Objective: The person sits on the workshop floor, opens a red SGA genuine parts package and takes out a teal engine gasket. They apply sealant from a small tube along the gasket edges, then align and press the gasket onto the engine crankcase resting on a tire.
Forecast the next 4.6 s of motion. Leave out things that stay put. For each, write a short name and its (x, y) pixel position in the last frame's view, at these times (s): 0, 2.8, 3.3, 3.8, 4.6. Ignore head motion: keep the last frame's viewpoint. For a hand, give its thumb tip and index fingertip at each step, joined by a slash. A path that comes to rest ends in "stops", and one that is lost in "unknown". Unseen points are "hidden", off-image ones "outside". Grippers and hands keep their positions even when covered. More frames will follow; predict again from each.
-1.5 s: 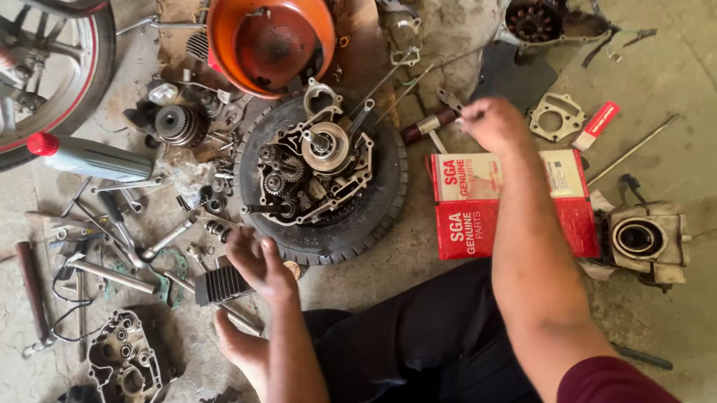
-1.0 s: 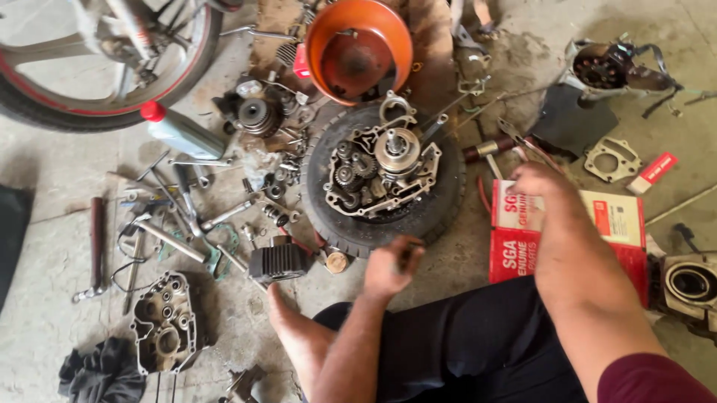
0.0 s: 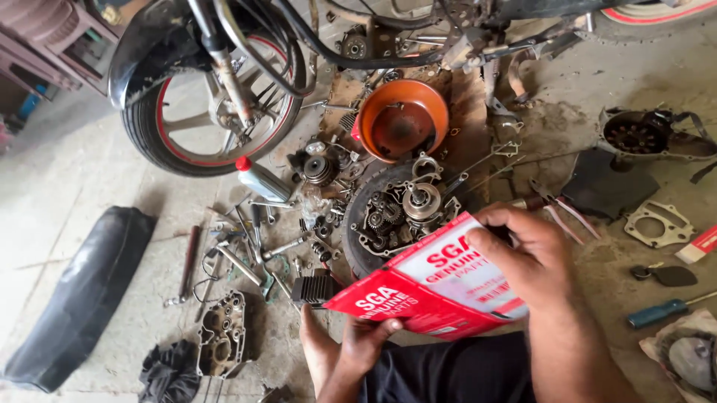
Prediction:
large red SGA parts package: (431, 285) (559, 364) (543, 375) (548, 348) (472, 276)
left hand: (396, 323)/(390, 300) outside/(439, 401) unknown

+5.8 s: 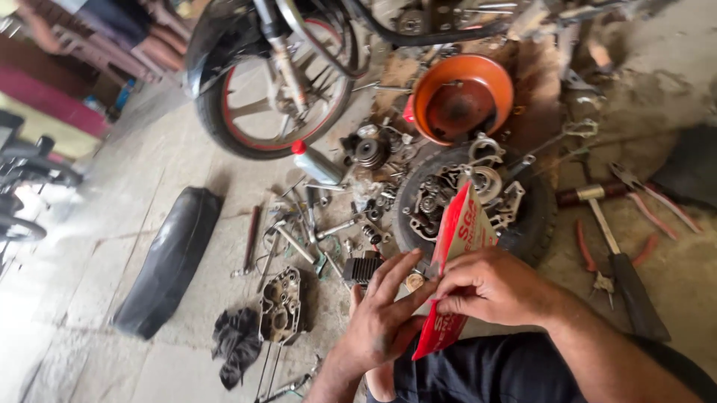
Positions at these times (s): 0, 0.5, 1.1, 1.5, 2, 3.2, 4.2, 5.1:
large red SGA parts package: (454, 263) (444, 270) (425, 289) (408, 317) (438, 348) (457, 332) (445, 284) (443, 321)
large teal crankcase gasket: hidden hidden hidden hidden hidden hidden (405, 271) (355, 279)
left hand: (421, 322)/(437, 282) (426, 324)/(434, 304) (386, 347)/(389, 332) (369, 386)/(382, 364) (411, 367)/(418, 347) (435, 368)/(457, 321) (366, 272)/(374, 256) (303, 263)/(310, 237)
right hand: (441, 314)/(442, 303) (447, 328)/(443, 318) (499, 327)/(483, 319) (436, 379)/(430, 372) (452, 357)/(443, 357) (467, 324)/(454, 321) (486, 288)/(455, 249) (439, 303)/(440, 278)

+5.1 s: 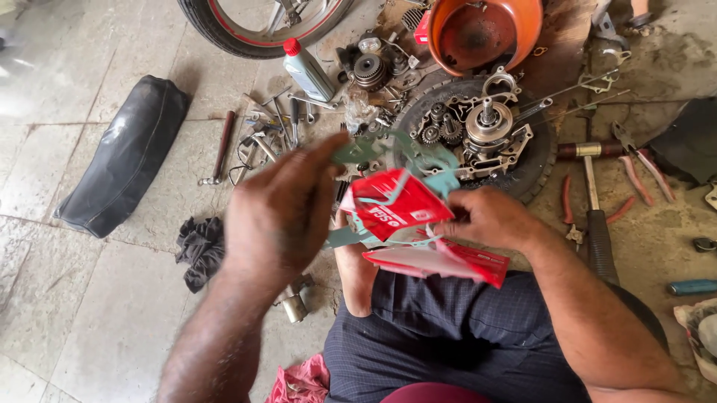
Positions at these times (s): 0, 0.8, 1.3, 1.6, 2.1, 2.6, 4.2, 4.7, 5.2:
large red SGA parts package: (437, 260) (440, 274) stops
large teal crankcase gasket: (387, 190) (391, 179) (411, 181) (396, 197) (353, 185) (242, 244) hidden hidden (378, 182)
small thin teal gasket: hidden (434, 158) (426, 151) (422, 147) (414, 140) (405, 149) outside outside outside
small red SGA packet: (394, 204) (445, 186) (442, 172) (473, 200) (533, 199) (504, 228) outside outside outside
left hand: (331, 166)/(343, 137) (309, 148)/(310, 120) (378, 163)/(383, 170) (382, 164)/(382, 178) (296, 191)/(306, 195) (183, 252)/(192, 248) unknown
right hand: (439, 241)/(441, 219) (506, 164)/(506, 159) (465, 187)/(474, 178) (508, 162)/(515, 151) (543, 158)/(533, 153) (481, 178)/(483, 164) outside outside outside

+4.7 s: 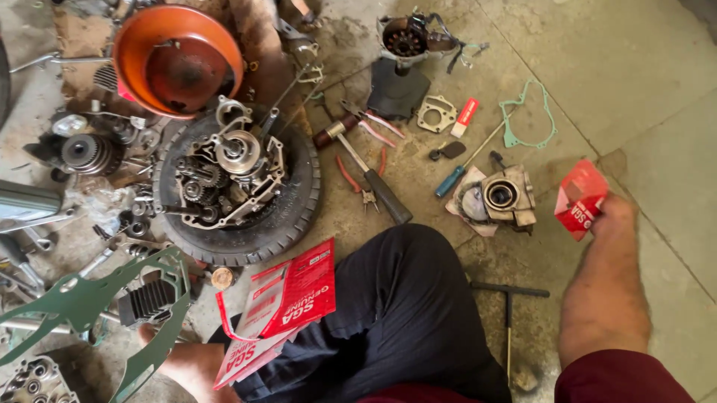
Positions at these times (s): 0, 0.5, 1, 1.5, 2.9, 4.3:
large red SGA parts package: (282, 308) (282, 308) (282, 308) (282, 308) (282, 308) (263, 371)
large teal crankcase gasket: hidden (154, 290) (216, 292) (207, 306) outside outside
small red SGA packet: (581, 199) (536, 186) (536, 186) (536, 186) (536, 186) hidden
right hand: (633, 151)/(624, 146) (624, 167)/(628, 169) (340, 219)/(319, 197) (302, 241)/(298, 237) (576, 170)/(560, 145) outside

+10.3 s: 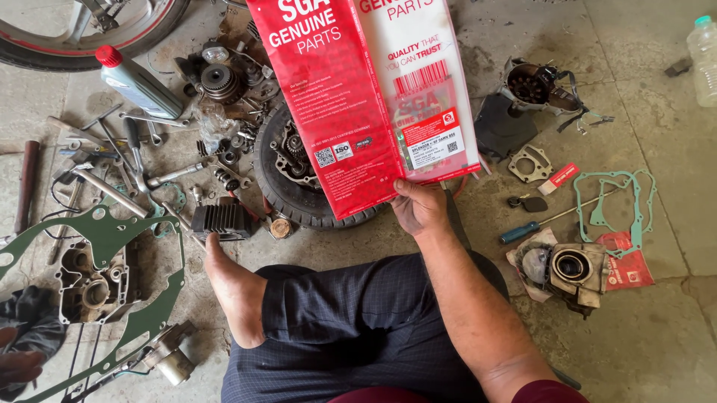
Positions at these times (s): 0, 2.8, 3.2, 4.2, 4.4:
large red SGA parts package: (364, 90) (369, 93) (368, 95) (340, 136) (341, 139)
large teal crankcase gasket: hidden (134, 253) (290, 190) hidden hidden
right hand: (400, 182)/(402, 154) (404, 183)/(407, 151) (405, 187)/(407, 150) (408, 195)/(399, 158) (409, 193)/(401, 158)

